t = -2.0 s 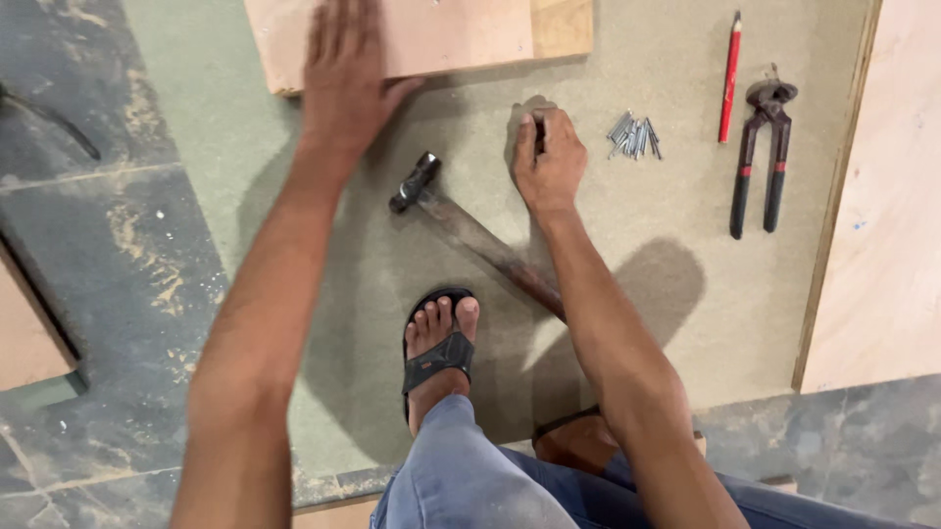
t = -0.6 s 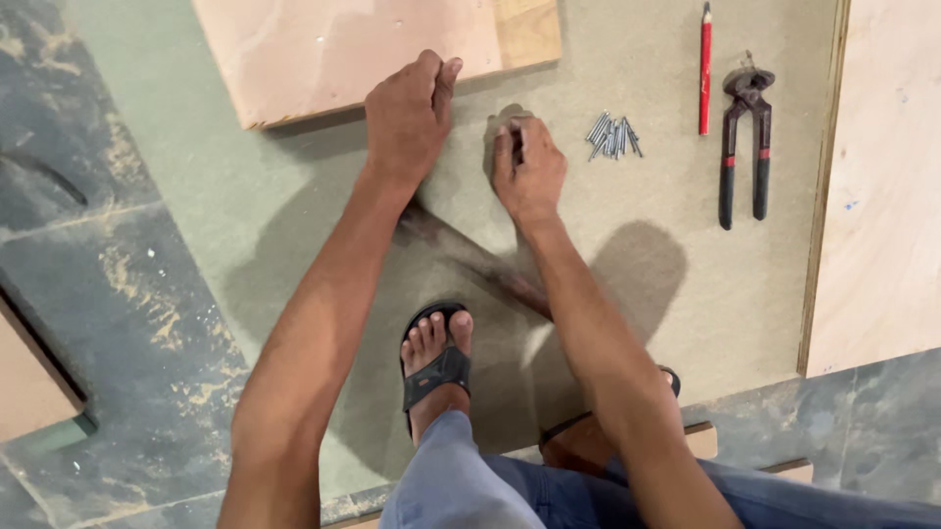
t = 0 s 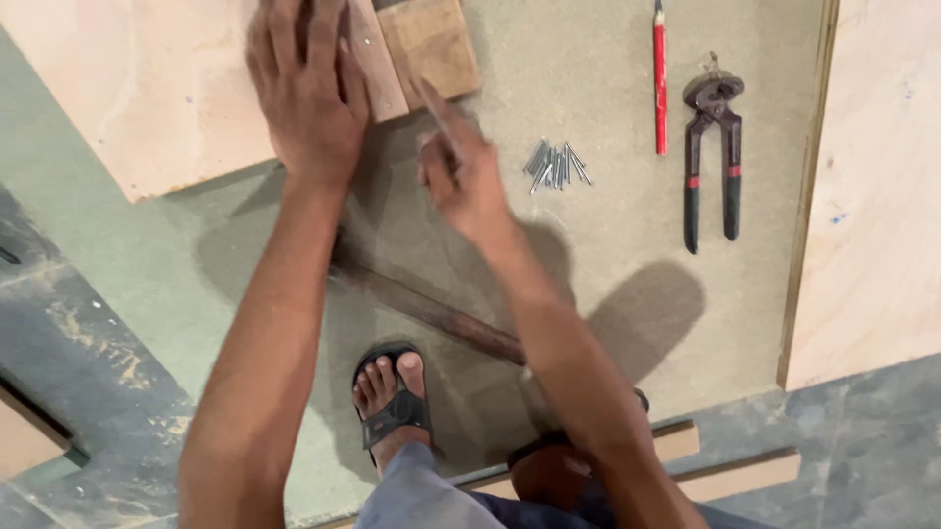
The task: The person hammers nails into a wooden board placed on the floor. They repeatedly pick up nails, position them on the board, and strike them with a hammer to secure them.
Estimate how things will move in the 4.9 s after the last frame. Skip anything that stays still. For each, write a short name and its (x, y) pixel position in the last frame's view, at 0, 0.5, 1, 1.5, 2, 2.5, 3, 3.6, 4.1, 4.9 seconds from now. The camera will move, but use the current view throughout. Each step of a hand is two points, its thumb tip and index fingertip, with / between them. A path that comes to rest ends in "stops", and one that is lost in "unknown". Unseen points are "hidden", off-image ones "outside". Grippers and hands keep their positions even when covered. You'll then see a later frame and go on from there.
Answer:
plywood board: (184, 76) (226, 71) (342, 46) (324, 24) outside (298, 9) (298, 9) (298, 9) (298, 9) outside
hammer with wooden handle: (419, 306) (419, 306) (419, 306) (419, 306) (419, 306) (419, 306) (419, 306) (434, 287) (578, 170) (598, 136)
left hand: (339, 43)/outside (342, 59)/(327, 3) (174, 126)/(147, 148) (181, 125)/(154, 149) (183, 162)/(128, 168) (354, 226)/(347, 231) (425, 200)/(420, 198) (403, 210)/(403, 209) (344, 214)/(351, 257) outside/(108, 21)
right hand: (427, 138)/(423, 68) (430, 156)/(408, 89) (415, 187)/(400, 187) (415, 182)/(403, 181) (409, 203)/(402, 196) (532, 182)/(566, 134) (607, 211)/(614, 183) (419, 322)/(430, 290) (549, 198)/(592, 181) outside

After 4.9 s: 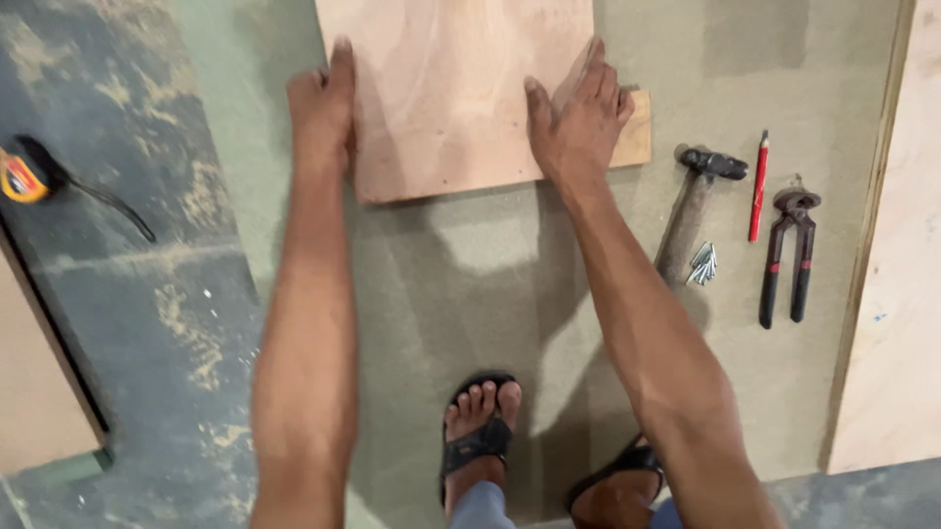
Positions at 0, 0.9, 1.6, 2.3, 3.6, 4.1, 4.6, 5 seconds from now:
plywood board: (459, 88) (212, 206) (239, 251) (343, 15) (472, 118) outside (437, 2) (452, 30)
short wooden plank: (634, 132) hidden hidden hidden hidden hidden (445, 108) (501, 117)
left hand: (343, 55)/(353, 90) (68, 383)/(48, 382) (105, 503)/(29, 502) (302, 274)/(299, 262) (357, 273)/(352, 247) (169, 17)/outside outside outside
right hand: (529, 97)/(599, 56) (303, 299)/(328, 280) (498, 229)/(571, 146) (575, 214)/(561, 184) (570, 223)/(594, 186) outside (451, 117)/(463, 59) (407, 151)/(411, 88)

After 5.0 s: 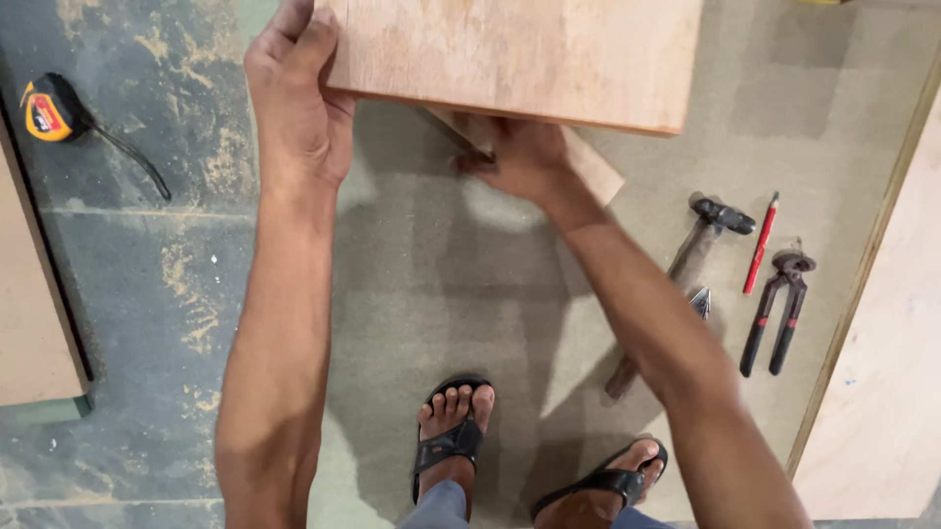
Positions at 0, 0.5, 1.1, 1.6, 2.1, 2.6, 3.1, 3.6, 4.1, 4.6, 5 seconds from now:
plywood board: (512, 56) (494, 139) (513, 172) (514, 179) (512, 190) (511, 187) (513, 191) stops
short wooden plank: (551, 151) (486, 217) (494, 221) (480, 220) (351, 187) (342, 182) (345, 186) (352, 187) stops
left hand: (324, 13)/outside (366, 134)/(380, 126) (433, 223)/(405, 149) (434, 222)/(420, 155) (443, 218)/(429, 159) (430, 211)/(411, 154) (436, 210)/(414, 157) (424, 208)/(415, 160) stops
right hand: (458, 172)/(470, 112) (470, 268)/(464, 236) (622, 246)/(636, 202) (573, 232)/(613, 189) (581, 223)/(613, 195) (581, 217)/(610, 189) (591, 211)/(611, 188) (591, 215)/(616, 194) (591, 216)/(612, 189) (587, 213)/(612, 189) (596, 218)/(616, 195)

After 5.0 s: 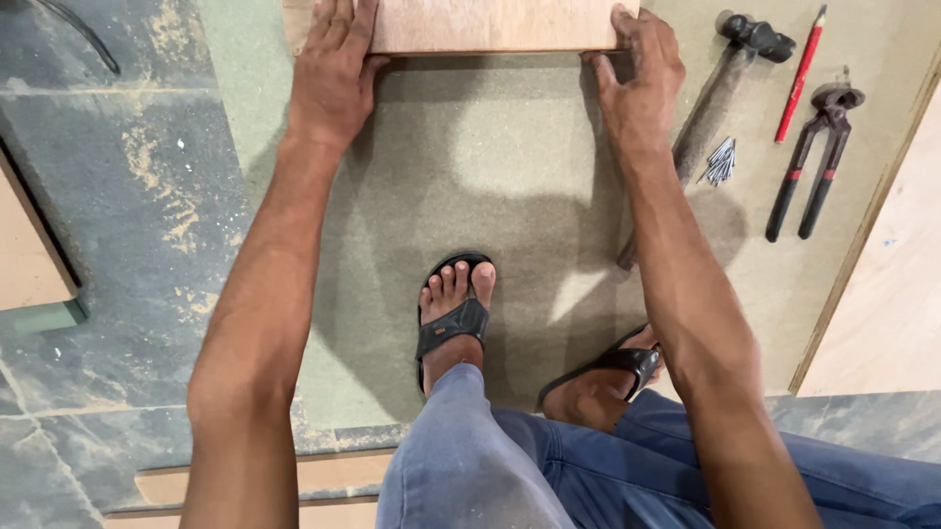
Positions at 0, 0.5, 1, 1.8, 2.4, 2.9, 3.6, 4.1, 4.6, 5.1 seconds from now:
plywood board: (497, 25) (499, 25) (493, 31) outside outside outside outside outside outside (484, 11)
hammer with wooden handle: (700, 126) (700, 126) (700, 126) (700, 126) (700, 126) (704, 133) (649, 144) (644, 146) (683, 115) (694, 77)
left hand: (388, 50)/outside (396, 58)/outside (383, 52)/outside (610, 41)/outside (583, 63)/outside (593, 63)/outside (589, 62)/outside (589, 64)/outside (586, 63)/outside (596, 63)/outside
right hand: (595, 58)/(619, 18) (591, 58)/(617, 17) (592, 54)/(616, 19) (620, 61)/(662, 9) (633, 49)/(657, 12) (722, 79)/(794, 40) (690, 64)/(695, 20) (685, 57)/(690, 20) (724, 24)/(723, 10) (631, 30)/outside

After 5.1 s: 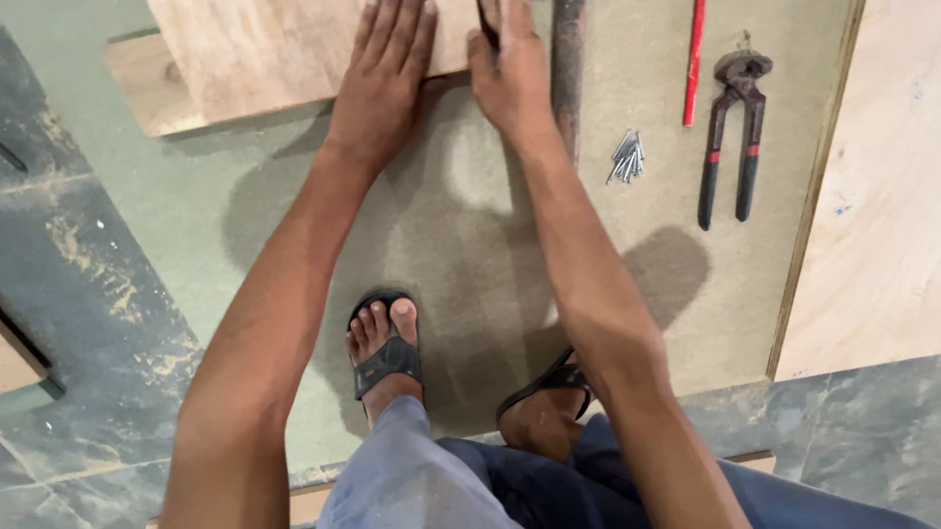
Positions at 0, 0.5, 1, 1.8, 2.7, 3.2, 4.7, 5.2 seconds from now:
plywood board: (301, 50) (305, 55) (307, 58) (331, 52) (341, 60) (349, 63) outside outside
red pencil: (692, 62) (692, 62) (692, 62) (692, 62) (692, 62) (692, 62) (686, 2) (176, 194)
left hand: (443, 76)/(430, 4) (438, 71)/(420, 1) (418, 60)/outside (235, 121)/(188, 69) (275, 109)/(203, 51) (272, 111)/(202, 55) (265, 136)/(212, 93) (257, 157)/(221, 100)
right hand: (476, 33)/outside (470, 65)/(487, 11) (454, 91)/(443, 48) (438, 78)/(444, 56) (436, 77)/(445, 59) (438, 76)/(450, 54) outside (169, 189)/(131, 159)

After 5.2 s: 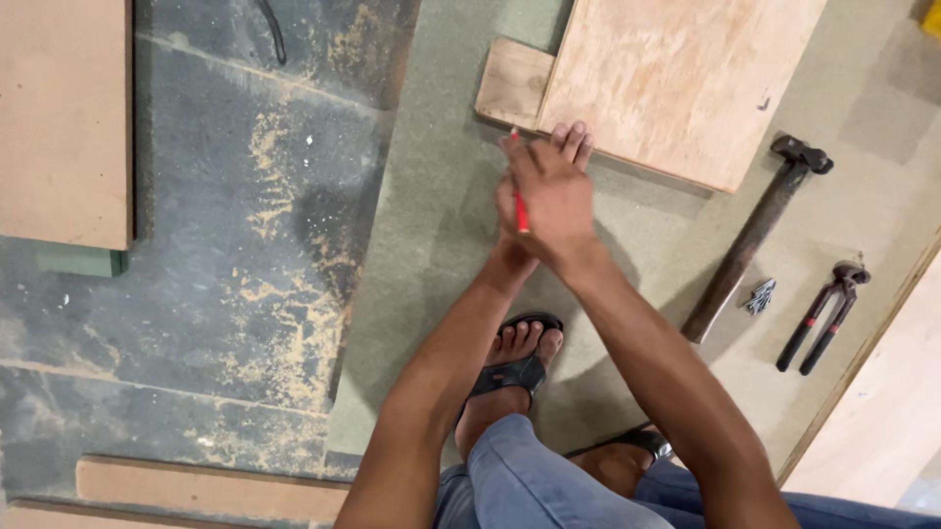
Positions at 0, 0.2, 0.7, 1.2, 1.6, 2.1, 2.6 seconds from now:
red pencil: (519, 184) (525, 158) (544, 103) (494, 183) (529, 138) (504, 190) (533, 122)
left hand: (594, 187)/(600, 134) (535, 171)/(541, 126) (593, 202)/(587, 160) (569, 195)/(579, 143) (570, 182)/(569, 129) (569, 198)/(566, 145) (582, 194)/(572, 139)
right hand: (513, 176)/(513, 140) (514, 163)/(523, 137) (518, 136)/(545, 90) (483, 195)/(510, 153) (517, 154)/(546, 111) (500, 197)/(522, 170) (521, 136)/(546, 94)

